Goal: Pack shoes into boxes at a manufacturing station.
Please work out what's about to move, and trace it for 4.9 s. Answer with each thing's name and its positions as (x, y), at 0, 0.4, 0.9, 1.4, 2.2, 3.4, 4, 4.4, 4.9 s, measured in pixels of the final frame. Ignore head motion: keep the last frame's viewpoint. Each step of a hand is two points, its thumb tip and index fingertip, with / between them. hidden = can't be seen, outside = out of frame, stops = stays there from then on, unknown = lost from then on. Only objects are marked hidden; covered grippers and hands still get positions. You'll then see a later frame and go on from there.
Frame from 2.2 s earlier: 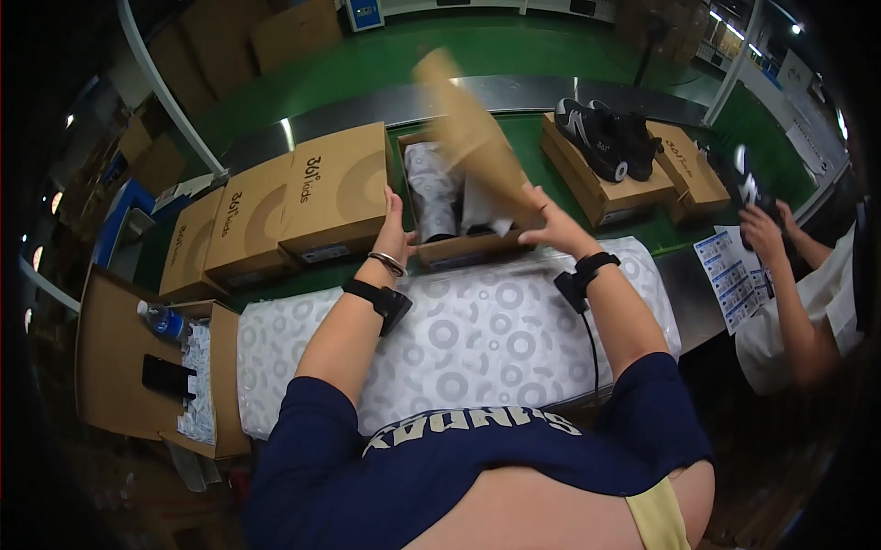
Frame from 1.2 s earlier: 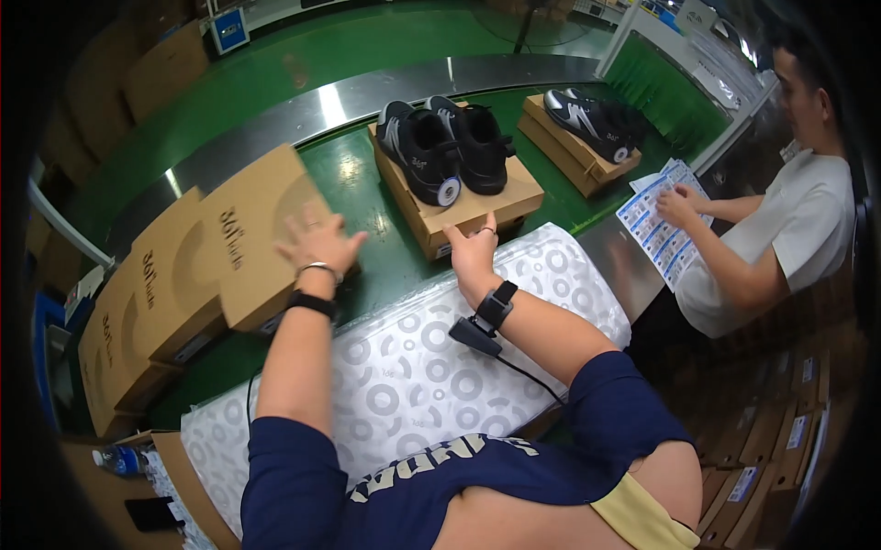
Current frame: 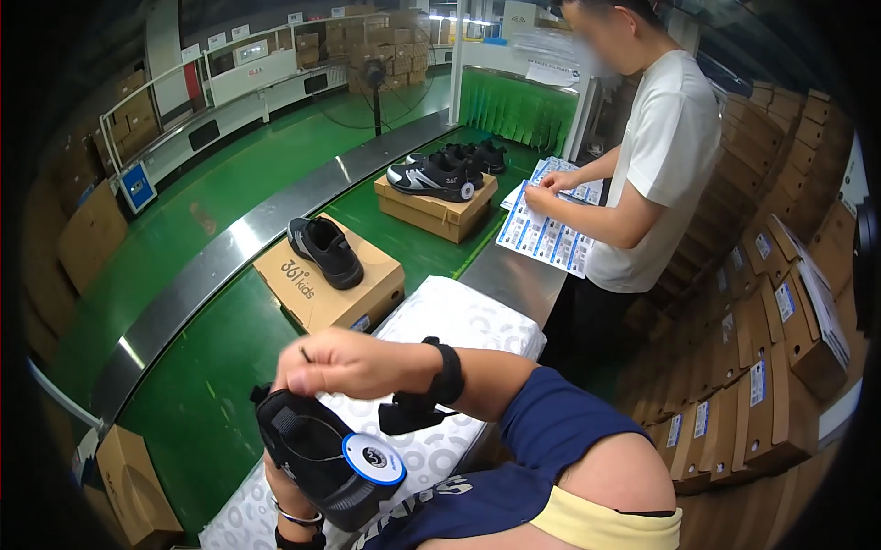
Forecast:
black sneaker with round tag: (324, 454) (386, 501) outside (333, 507) hidden hidden hidden hidden hidden
black and silver sneaker: (326, 250) (326, 250) (326, 250) (326, 250) (326, 250) (326, 250) (332, 368) (389, 436) (389, 436)
patterned white wrapping sheet: (440, 337) (440, 337) (440, 337) (440, 337) (440, 337) (361, 442) (335, 461) (346, 464) (354, 458)
left hand: (301, 449)/(281, 421) (314, 469)/(288, 452) (317, 478)/(325, 456) outside outside (365, 475)/(344, 441) (367, 477)/(335, 437) (362, 480)/(330, 437) (362, 473)/(335, 435)
right hand: (294, 391)/(279, 387) (300, 402)/(314, 405) (296, 385)/(286, 359) (297, 457)/(294, 441) unknown

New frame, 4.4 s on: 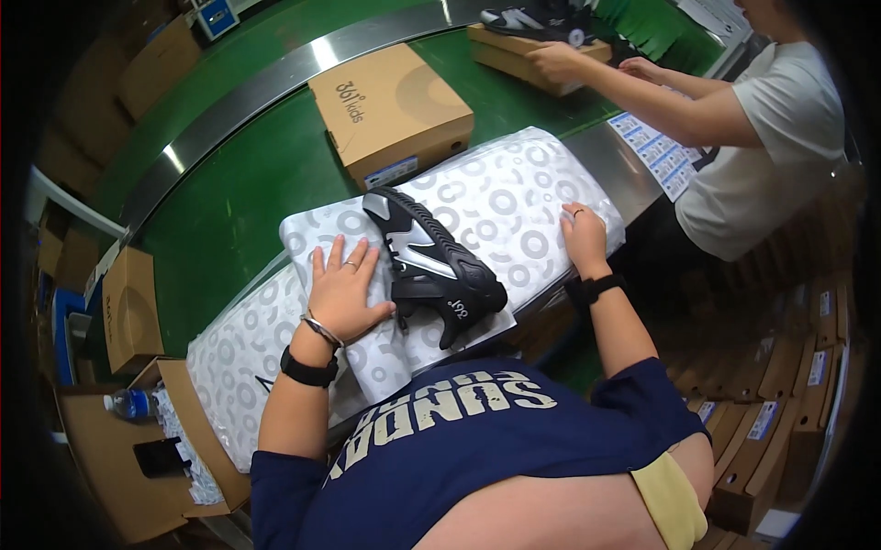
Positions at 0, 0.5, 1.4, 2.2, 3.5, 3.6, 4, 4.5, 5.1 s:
patterned white wrapping sheet: (372, 289) (382, 284) (391, 244) (399, 279) (410, 260) (403, 267) (381, 263) (303, 126) (313, 129)
left hand: (385, 309)/(369, 251) (389, 301)/(375, 250) (377, 284)/(356, 235) (297, 256)/(296, 238) (312, 243)/(287, 206) (351, 294)/(310, 246) (349, 318)/(304, 265) (275, 159)/(263, 139) (138, 364)/(136, 363)
right hand: (557, 217)/(559, 208) (562, 215)/(557, 206) (447, 299)/(443, 289) (754, 85)/(773, 63) (456, 189)/(461, 180) (472, 242)/(468, 220) (456, 286)/(441, 232) (352, 109)/(356, 96) (435, 240)/(431, 201)

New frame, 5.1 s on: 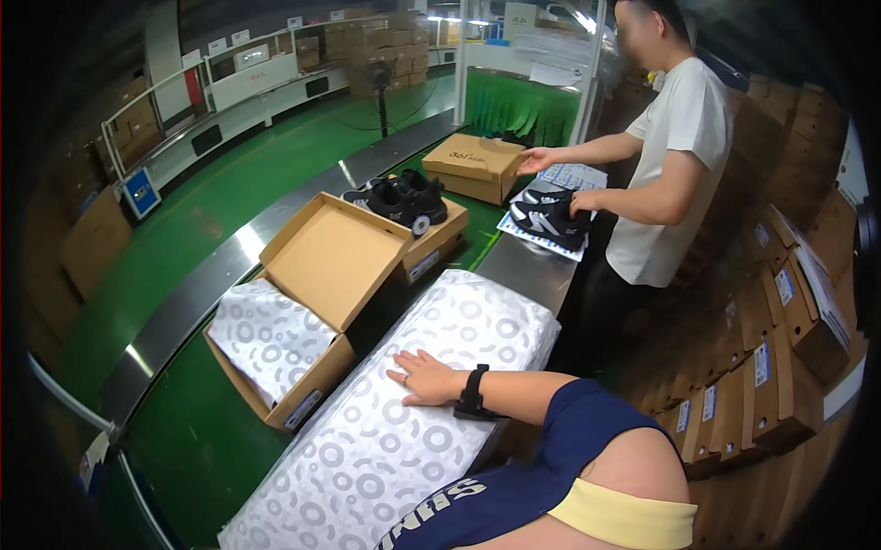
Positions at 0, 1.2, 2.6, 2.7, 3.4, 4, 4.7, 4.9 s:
brown 361 kids shoebox: (286, 344) (274, 354) (149, 494) stops
black sneaker with round tag: (388, 206) (388, 206) (306, 302) (313, 312) (364, 462) (366, 461) (355, 478) (348, 481)
patterned white wrapping sheet: (399, 419) (399, 419) (399, 419) (399, 419) (399, 419) (342, 527) (319, 510) (319, 510)
left hand: outside (212, 392)/(243, 396) (313, 386)/(274, 354) (315, 388)/(274, 356) outside outside (390, 474)/(362, 440) (320, 497)/(291, 481)
right hand: (405, 401)/(389, 371) (345, 373)/(321, 338) (318, 285)/(310, 267) (324, 291)/(312, 273) (321, 422)/(321, 406) (325, 418)/(328, 394) (401, 377)/(396, 356) (360, 408)/(337, 385)

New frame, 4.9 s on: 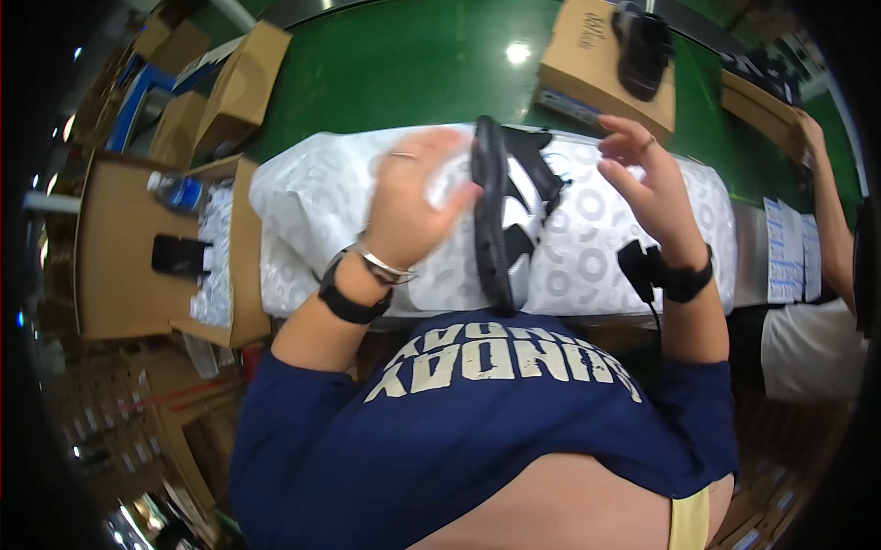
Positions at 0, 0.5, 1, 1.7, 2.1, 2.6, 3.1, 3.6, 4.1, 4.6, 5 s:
brown 361 kids shoebox: (608, 71) (608, 71) (608, 71) (608, 71) (608, 71) (608, 71) (608, 71) (608, 71) (592, 28) (555, 56) (555, 56)
black sneaker with round tag: (509, 209) (490, 217) hidden hidden hidden hidden hidden hidden hidden hidden hidden
black and silver sneaker: (641, 51) (641, 51) (641, 51) (635, 50) (622, 202) (633, 227) (633, 227) (633, 227) (633, 227) (633, 227) hidden
patterned white wrapping sheet: (440, 234) (412, 227) (517, 109) (536, 206) (537, 206) (523, 217) (633, 211) (648, 202) (580, 201) (610, 229) (572, 231)
left hand: (458, 193)/(453, 150) (316, 257)/(291, 244) (572, 280)/(590, 190) (542, 246)/(561, 197) (534, 240)/(555, 166) (536, 236)/(562, 172) (589, 135)/(569, 127) (518, 37)/(512, 57) (455, 29)/(473, 49) (642, 142)/(591, 109) (563, 146)/(543, 108)
right hand: (602, 166)/(603, 125) (554, 178)/(548, 146) (587, 95)/(574, 69) (644, 48)/(649, 35) (605, 275)/(606, 271) (704, 265)/(705, 262) (630, 270)/(631, 270) (679, 103)/(685, 86) (603, 83)/(656, 77) (588, 109)/(602, 84) (584, 161)/(594, 132)

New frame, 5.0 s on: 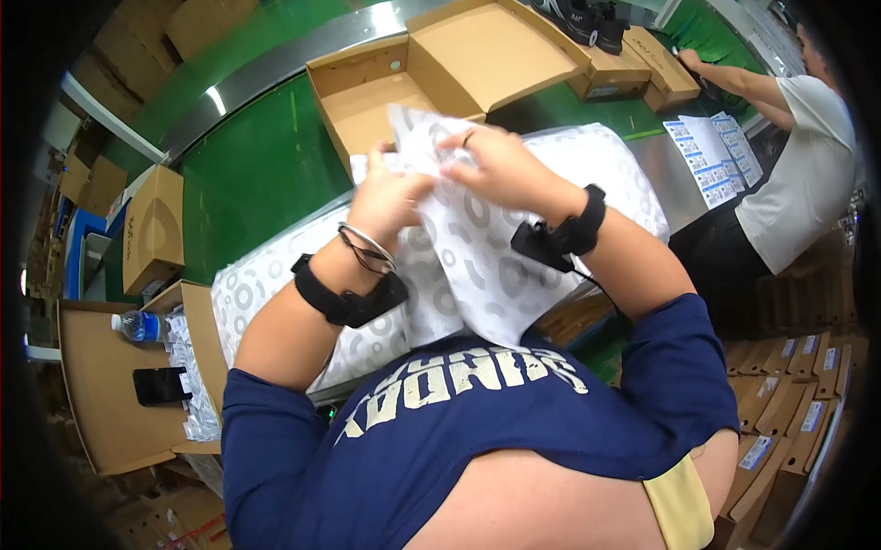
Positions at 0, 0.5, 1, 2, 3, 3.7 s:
brown 361 kids shoebox: (399, 104) (399, 104) (399, 104) (399, 104) (351, 106) (296, 97)
patterned white wrapping sheet: (468, 241) (436, 236) (369, 90) (357, 113) hidden hidden
left hand: (427, 173)/(406, 148) (409, 271)/(368, 222) (326, 109)/(315, 93) (163, 345)/(164, 348) (314, 172)/(279, 152) (280, 176)/(256, 145)
right hand: (456, 176)/(459, 146) (515, 259)/(505, 210) (426, 91)/(427, 82) (429, 186)/(422, 168) (542, 71)/(555, 66) (476, 52)/(503, 21)

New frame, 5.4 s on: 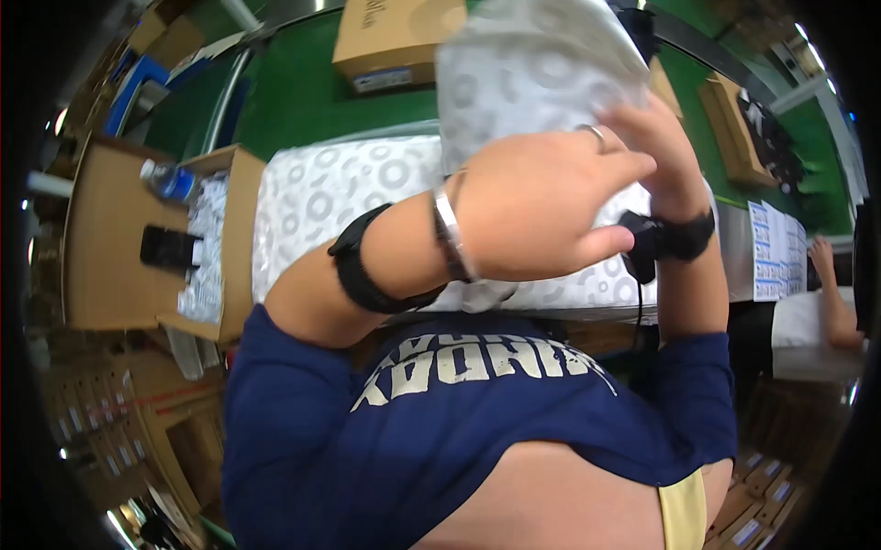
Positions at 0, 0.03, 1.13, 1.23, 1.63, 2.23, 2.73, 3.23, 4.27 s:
brown 361 kids shoebox: (663, 89) (663, 89) (663, 89) (663, 89) (663, 89) (663, 89) (555, 47) (576, 69) (565, 88)
black and silver sneaker: (636, 33) (636, 33) (595, 225) (603, 240) (603, 240) hidden hidden hidden hidden
patterned white wrapping sheet: (537, 82) (561, 96) (481, 223) (478, 224) (485, 218) (523, 227) (520, 202) (554, 202) (542, 51)
left hand: (613, 240)/(640, 168) (607, 230)/(632, 163) (531, 207)/(553, 171) (532, 209)/(553, 174) (540, 208)/(556, 173) (522, 101)/(530, 110) (500, 101)/(493, 95) (516, 123)/(508, 78) (513, 56)/(496, 36)
right hand: (610, 109)/(586, 82) (631, 139)/(609, 116) (620, 285)/(618, 276) (678, 269)/(681, 260) (691, 271)/(692, 260) (726, 179)/(743, 159) (596, 125)/(589, 97) (673, 132)/(647, 127) (598, 85)/(608, 65)

